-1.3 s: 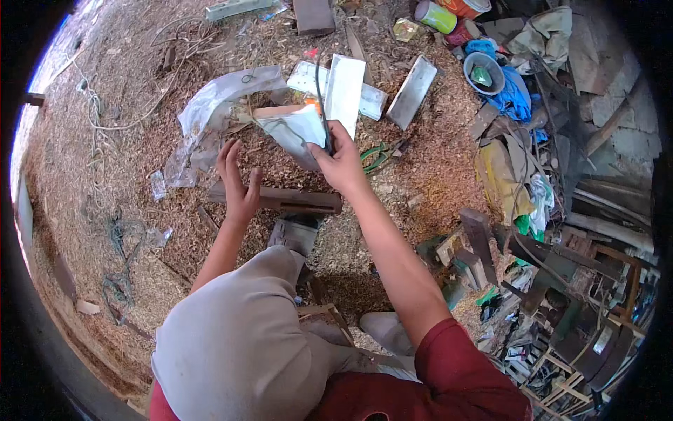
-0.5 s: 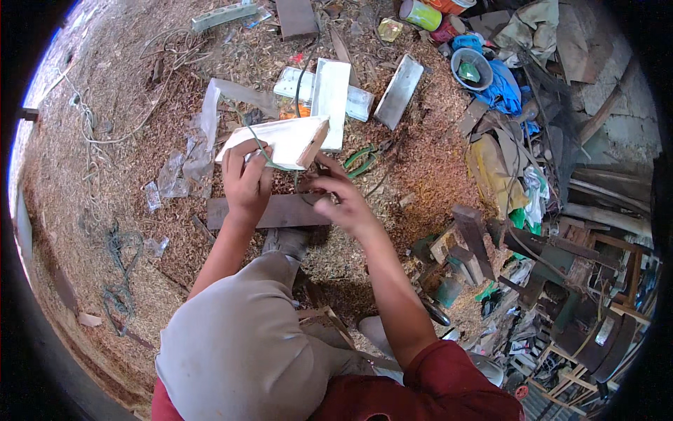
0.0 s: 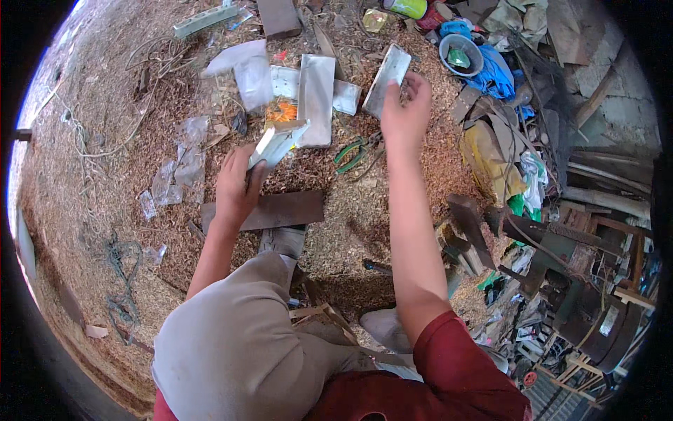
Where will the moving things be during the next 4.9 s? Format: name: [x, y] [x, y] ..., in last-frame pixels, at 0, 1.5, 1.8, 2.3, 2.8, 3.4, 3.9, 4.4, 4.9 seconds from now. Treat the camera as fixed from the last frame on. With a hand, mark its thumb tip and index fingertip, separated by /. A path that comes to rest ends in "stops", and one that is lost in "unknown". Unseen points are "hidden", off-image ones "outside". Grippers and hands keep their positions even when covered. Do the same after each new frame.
white painted wooden board: [276, 145] [231, 208] [265, 206] [271, 207] stops
green-handled pliers: [357, 151] [360, 144] [367, 148] [345, 196] [328, 217] [322, 204] [316, 207] [309, 205] [311, 214]
left hand: [259, 162]/[255, 147] [229, 187]/[224, 181] [259, 183]/[256, 176] [279, 190]/[278, 180] [277, 193]/[277, 178] [292, 220]/[280, 177] [287, 220]/[280, 179] [284, 219]/[278, 182] [284, 214]/[280, 180]
right hand: [392, 83]/[399, 82] [337, 153]/[370, 152] [344, 164]/[358, 164] [342, 216]/[342, 208] [323, 243]/[332, 232] [319, 229]/[326, 219] [313, 227]/[325, 210] [309, 216]/[305, 215] [316, 227]/[307, 234]

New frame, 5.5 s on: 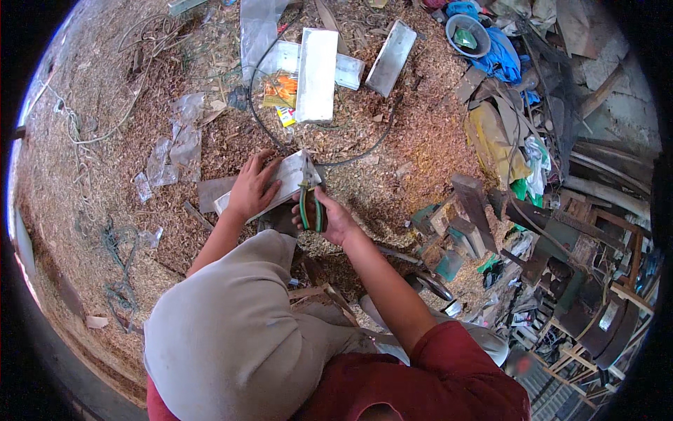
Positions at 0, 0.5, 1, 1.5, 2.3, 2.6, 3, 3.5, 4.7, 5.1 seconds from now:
white painted wooden board: [270, 184] [271, 185] [269, 185] [268, 188] [270, 179] [272, 178] [269, 183] [268, 178] [274, 157] [275, 165]
green-handled pliers: [308, 192] [307, 192] [307, 191] [316, 184] [321, 170] [347, 172] [352, 155] [349, 175] [324, 204] [318, 202]
left hand: [279, 183]/[280, 158] [277, 181]/[280, 158] [276, 180]/[279, 158] [271, 151]/[257, 127] [267, 146]/[253, 123] [268, 145]/[252, 126] [286, 161]/[277, 151] [282, 161]/[277, 146] [290, 146]/[292, 136] [291, 156]/[295, 147]
right hand: [318, 187]/[296, 197] [316, 188]/[295, 194] [308, 185]/[298, 199] [303, 189]/[307, 203] [333, 179]/[338, 171] [339, 179]/[349, 180] [343, 165]/[345, 164] [342, 190]/[343, 174] [327, 226]/[321, 211] [325, 226]/[316, 213]

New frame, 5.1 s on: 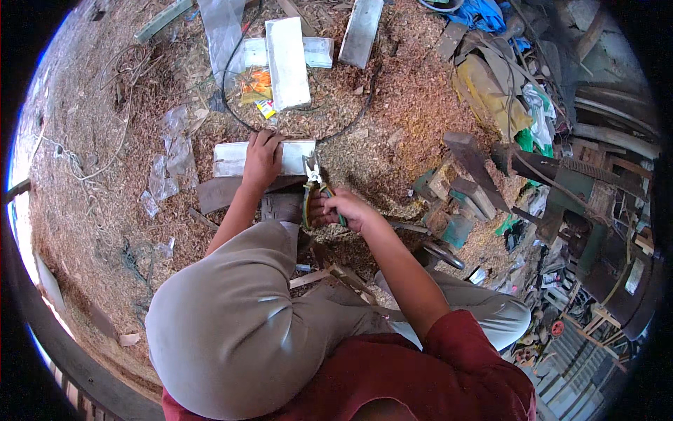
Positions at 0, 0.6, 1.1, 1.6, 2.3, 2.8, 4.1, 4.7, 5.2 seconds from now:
right hand: [327, 209]/[316, 197] [328, 209]/[307, 202] [325, 177]/[309, 192] [312, 193]/[302, 197] [312, 187]/[297, 199] [311, 186]/[297, 199] [314, 190]/[303, 195] [314, 192]/[298, 197] [317, 184]/[297, 189]

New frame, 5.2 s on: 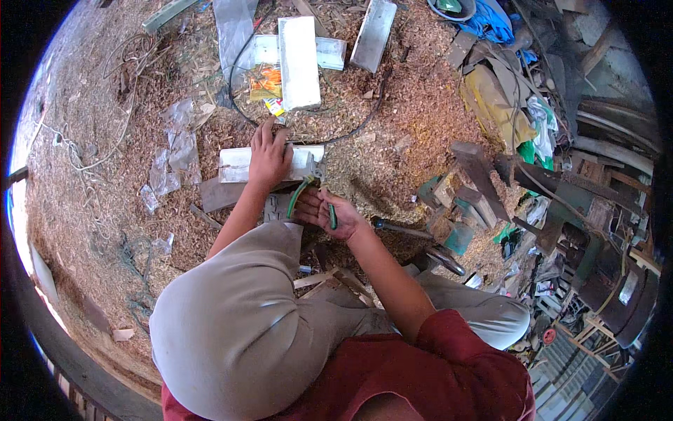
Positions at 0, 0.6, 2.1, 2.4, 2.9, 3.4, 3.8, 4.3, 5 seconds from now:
green-handled pliers: [314, 183] [316, 184] [328, 184] [324, 185] [330, 193] [330, 191] [329, 191] [325, 185] [330, 181]
right hand: [323, 185]/[302, 189] [317, 193]/[313, 195] [317, 192]/[324, 198] [320, 200]/[327, 196] [321, 205]/[328, 211] [325, 197]/[327, 208] [323, 197]/[324, 208] [325, 177]/[318, 198] [335, 171]/[326, 191]

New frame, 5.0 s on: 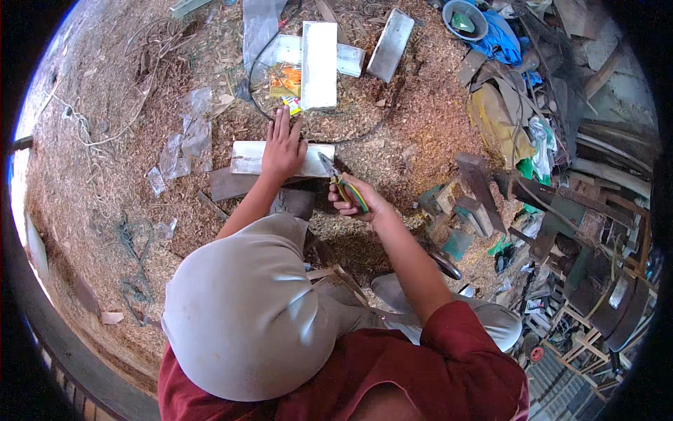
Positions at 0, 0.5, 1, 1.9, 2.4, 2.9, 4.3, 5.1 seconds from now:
green-handled pliers: [340, 181] [332, 179] [334, 188] [333, 179] [337, 175] [331, 173] [333, 169] [330, 164]
left hand: [303, 140]/[300, 115] [305, 140]/[299, 115] [304, 140]/[299, 114] [304, 139]/[298, 113] [304, 138]/[298, 110] [298, 135]/[290, 110] stops
right hand: [345, 172]/[335, 190] [324, 170]/[329, 189] [323, 192]/[320, 199] [325, 177]/[330, 191] [325, 187]/[334, 196] [334, 187]/[339, 188] [332, 169]/[330, 180] [318, 173]/[327, 181]

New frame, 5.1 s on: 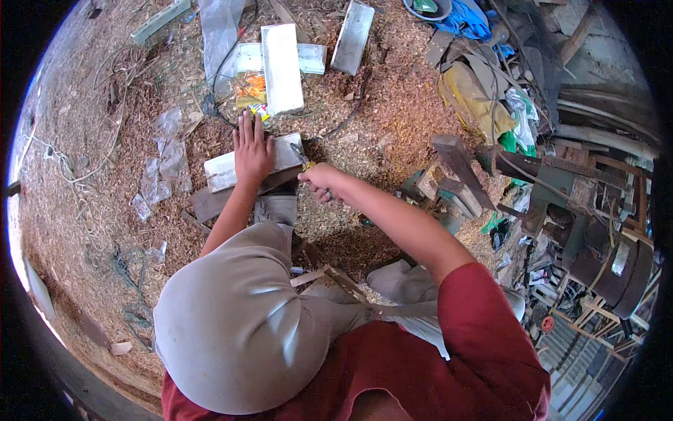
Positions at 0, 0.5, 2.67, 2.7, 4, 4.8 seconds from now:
white painted wooden board: [254, 162] [251, 161] [282, 173] [284, 172] [492, 242] [474, 245]
green-handled pliers: [307, 165] [305, 160] [330, 115] [330, 115] [330, 115] hidden
dark brown wooden plank: [225, 196] [225, 196] [256, 187] [254, 186] [378, 213] [350, 208]
left hand: [270, 137]/[257, 114] [264, 134]/[253, 112] [261, 194]/[253, 158] [259, 194]/[251, 158] [390, 170]/[356, 116] [366, 194]/[331, 137]
right hand: [296, 176]/[306, 183] [316, 170]/[320, 166] [312, 199]/[316, 185] [315, 195]/[319, 183] [475, 282]/[526, 251] [472, 282]/[514, 242]

